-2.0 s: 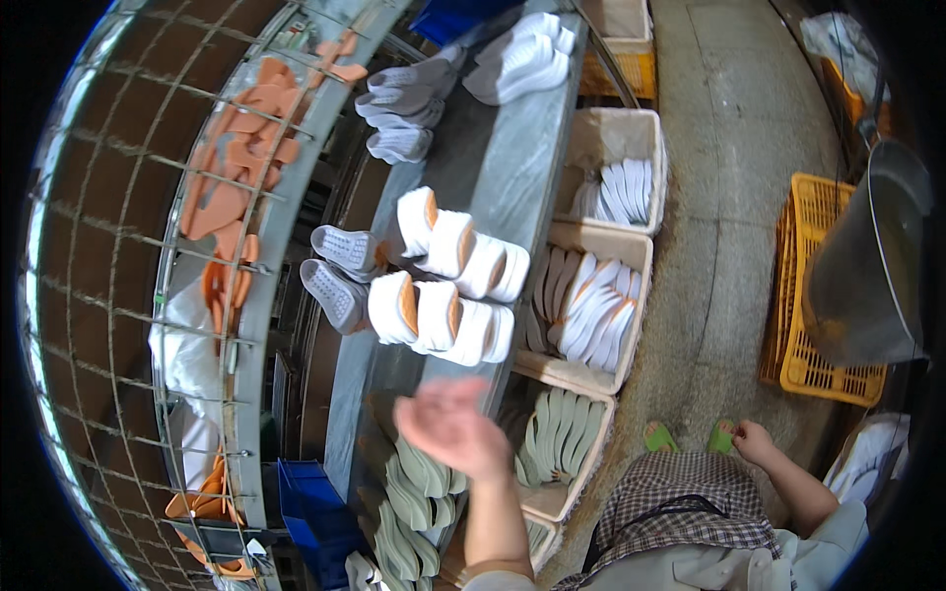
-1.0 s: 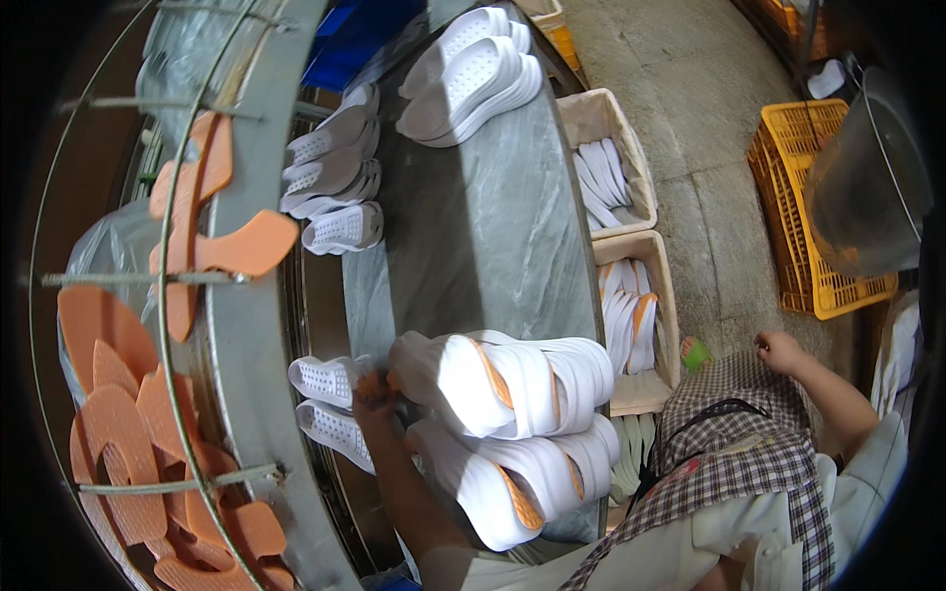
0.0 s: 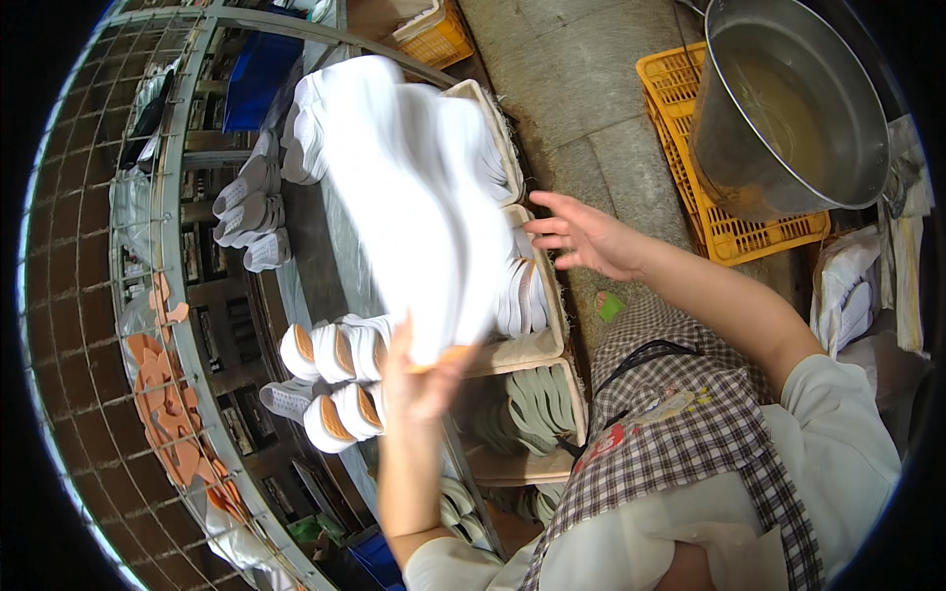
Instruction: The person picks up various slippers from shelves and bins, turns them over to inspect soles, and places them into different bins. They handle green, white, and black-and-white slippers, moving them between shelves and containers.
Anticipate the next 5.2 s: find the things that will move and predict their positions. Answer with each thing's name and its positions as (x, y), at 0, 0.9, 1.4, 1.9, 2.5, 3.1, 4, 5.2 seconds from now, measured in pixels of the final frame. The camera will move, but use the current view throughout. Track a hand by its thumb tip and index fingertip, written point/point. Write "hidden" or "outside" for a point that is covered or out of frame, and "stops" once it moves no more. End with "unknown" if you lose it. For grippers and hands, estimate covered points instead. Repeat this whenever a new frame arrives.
stack of three white soles with orange tread: (418, 214) (584, 290) (588, 303) (539, 275) (513, 271) (564, 304) (527, 325) (511, 332)
left hand: (401, 317)/(430, 300) (560, 273)/(586, 255) (569, 287)/(595, 263) (547, 267)/(570, 253) (486, 252)/(509, 230) (517, 288)/(536, 265) (449, 323)/(486, 267) (453, 336)/(474, 278)
right hand: (560, 199)/(534, 206) (626, 239)/(599, 268) (623, 251)/(604, 283) (608, 276)/(593, 231) (610, 312)/(578, 223) (613, 251)/(569, 226) (611, 278)/(556, 267) (596, 290)/(551, 257)

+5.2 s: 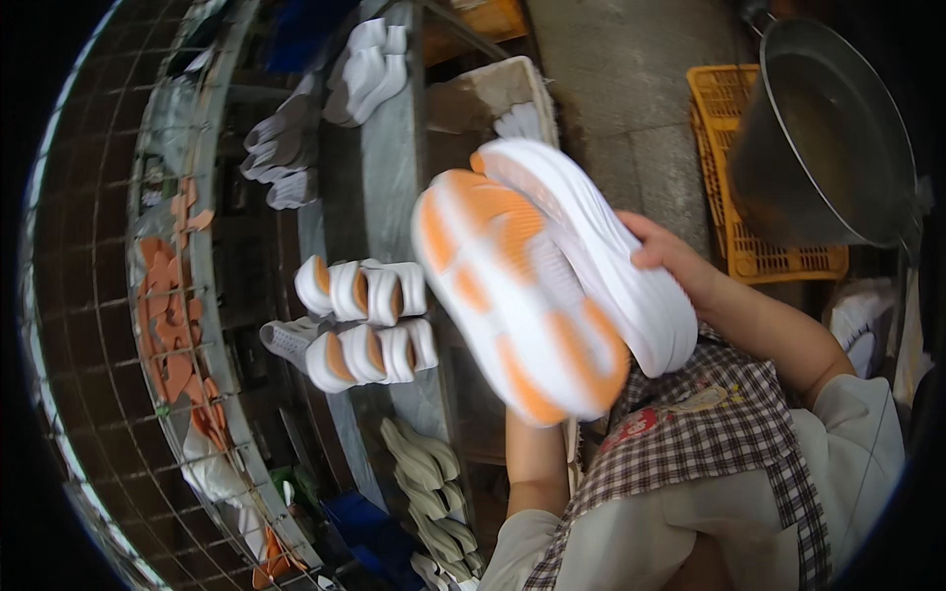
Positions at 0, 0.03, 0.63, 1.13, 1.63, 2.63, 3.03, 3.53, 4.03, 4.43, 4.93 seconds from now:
stack of three white soles with orange tread: (550, 281) (546, 284) (556, 263) (549, 273) (595, 278) (497, 228) (503, 242) (502, 239) (497, 257) stops
pair of white soles with orange tread: (331, 287) (331, 287) (331, 289) (313, 302) (538, 314) (548, 240) (553, 246) stops
stack of three white soles with orange tread: (290, 343) (290, 343) (290, 343) (290, 343) (290, 343) (290, 343) (290, 343) (290, 343) (290, 343) (290, 343) (284, 324)
left hand: (492, 276)/(517, 227) (501, 265)/(518, 225) (367, 282)/(291, 275) (368, 345)/(270, 358) (528, 369)/(513, 329) (542, 254)/(548, 244) (554, 275)/(564, 272) (529, 289)/(504, 289) (600, 349)/(599, 322) (303, 412)/(302, 407) (340, 355)/(328, 355)
right hand: (638, 252)/(594, 220) (628, 263)/(591, 224) (603, 230)/(571, 249) (574, 244)/(551, 258) (618, 256)/(599, 254) (470, 278)/(472, 268) (500, 292)/(498, 284) (501, 259)/(497, 246) (626, 345)/(627, 343) (698, 271)/(698, 263) (695, 279)/(701, 271)

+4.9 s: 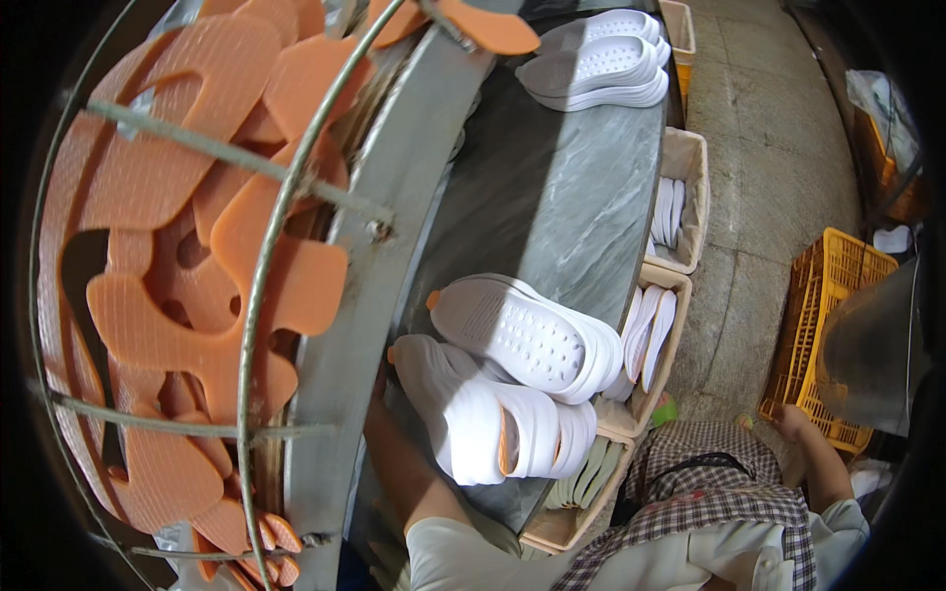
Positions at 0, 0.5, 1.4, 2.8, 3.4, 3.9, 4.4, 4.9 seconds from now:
stack of three white soles with orange tread: (366, 309) (382, 281) (796, 364) (804, 333) (792, 294) (791, 397) (790, 395) (773, 400)
left hand: (374, 357)/(357, 349) (355, 362)/(386, 345) (810, 375)/(785, 330) (794, 385)/(788, 338) (785, 366)/(763, 320) (797, 393)/(808, 356) (754, 387)/(780, 353) (755, 396)/(781, 360)
right hand: (777, 423)/(781, 416) (723, 329)/(718, 300) (875, 415)/(845, 359) (885, 422)/(860, 348) (864, 417)/(869, 321) (865, 399)/(846, 355) (879, 393)/(849, 359) (851, 390)/(821, 369)

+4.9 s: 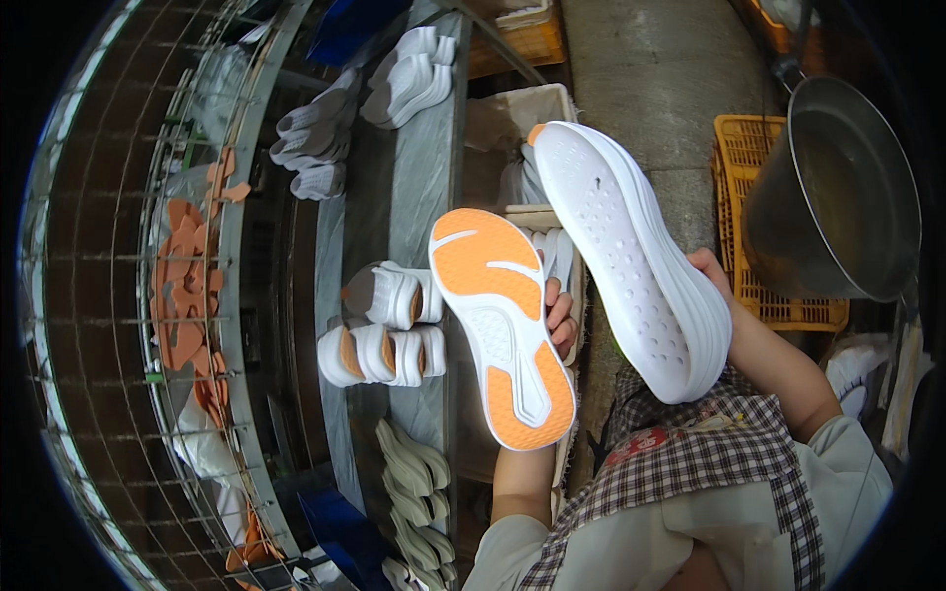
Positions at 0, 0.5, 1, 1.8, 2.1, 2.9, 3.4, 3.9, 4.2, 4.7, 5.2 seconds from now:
stack of three white soles with orange tread: (584, 293) (608, 294) (588, 287) (590, 292) (582, 302) (592, 303) (590, 308) (585, 303) (511, 289) (482, 285) (474, 293)
pair of white soles with orange tread: (355, 355) (355, 355) (355, 355) (355, 355) (362, 356) (345, 349) (466, 252) (612, 304) (542, 275) (511, 294) (514, 284)
left hand: (498, 289)/(540, 256) (575, 282)/(561, 266) (556, 307)/(573, 286) (554, 323)/(556, 310) (549, 329)/(545, 319) (560, 326)/(558, 315) (560, 326)/(562, 303) (596, 319)/(566, 312) (512, 311)/(484, 309) (477, 298)/(456, 288) (463, 298)/(446, 299)
right hand: (685, 262)/(636, 251) (624, 273)/(613, 271) (578, 283)/(576, 286) (340, 263)/(342, 255) (317, 312)/(330, 313) (310, 282)/(314, 307) (525, 169)/(476, 205) (647, 308)/(642, 283) (568, 298)/(570, 280) (512, 321)/(515, 315) (513, 326)/(517, 318)

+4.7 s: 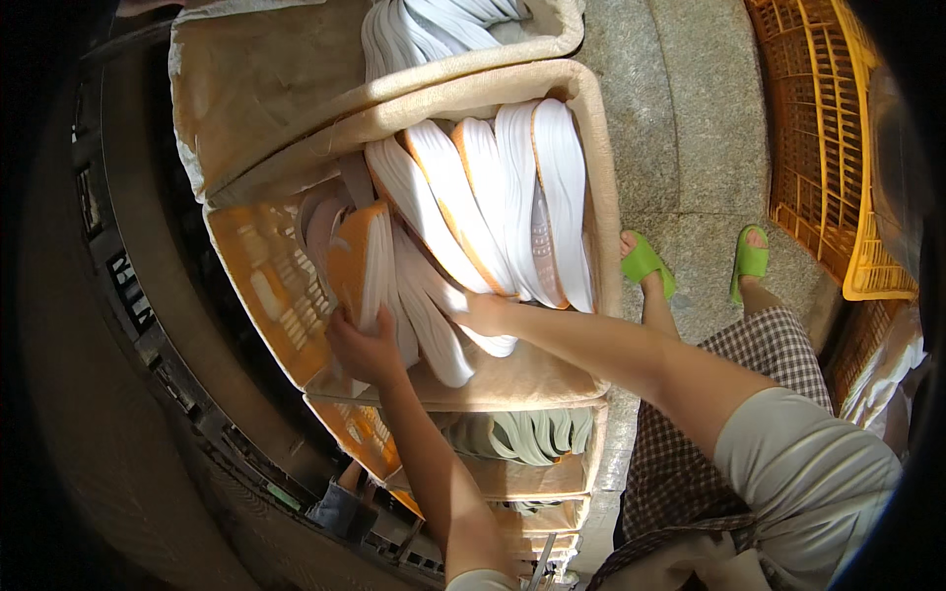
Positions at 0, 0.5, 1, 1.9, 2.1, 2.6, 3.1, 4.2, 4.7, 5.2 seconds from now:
pair of white soles with orange tread: (443, 313) (444, 296) (467, 285) outside hidden hidden hidden hidden hidden hidden
left hand: (380, 305)/(332, 304) (358, 297)/(335, 297) (381, 304)/(355, 311) (773, 564)/(780, 574) unknown
right hand: (459, 317)/(460, 293) (466, 345)/(468, 308) (518, 355)/(525, 320) (825, 457)/(830, 423) (834, 483)/(843, 450) (891, 323)/(882, 261) unknown

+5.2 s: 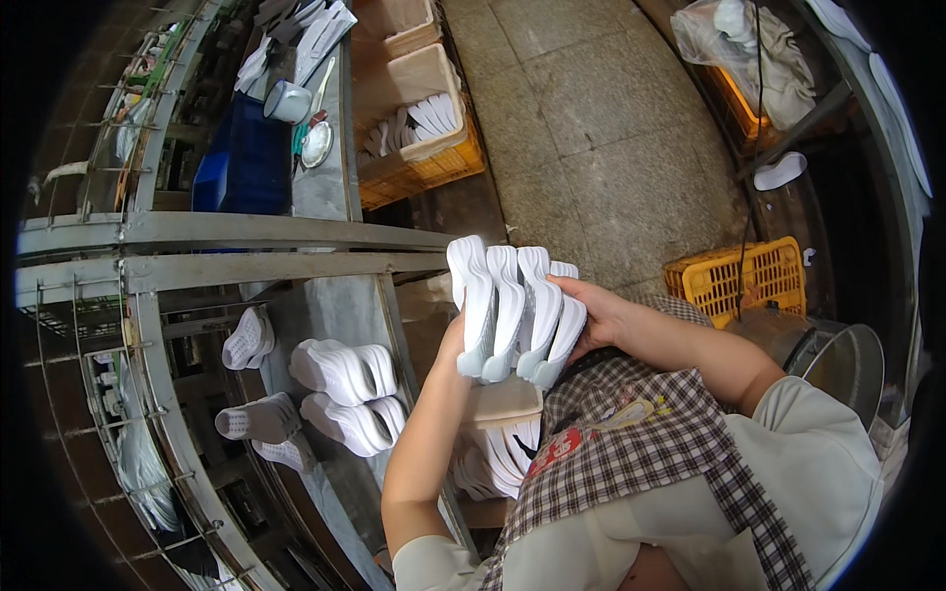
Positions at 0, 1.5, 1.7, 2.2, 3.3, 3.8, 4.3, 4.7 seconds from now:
stack of four white soles with grey-green tread: (514, 313) (466, 266) (464, 267) (459, 288) (488, 301) (478, 292) (470, 294) (471, 304)
left hand: (488, 286)/(510, 284) (427, 265)/(444, 242) (418, 267)/(435, 243) (408, 283)/(425, 256) (444, 302)/(463, 272) (431, 309)/(459, 268) (408, 324)/(438, 276) (400, 327)/(429, 276)
right hand: (548, 273)/(521, 309) (529, 299)/(527, 234) (529, 303)/(525, 230) (532, 298)/(514, 218) (558, 258)/(541, 244) (551, 257)/(504, 237) (567, 262)/(516, 251) (564, 274)/(516, 264)

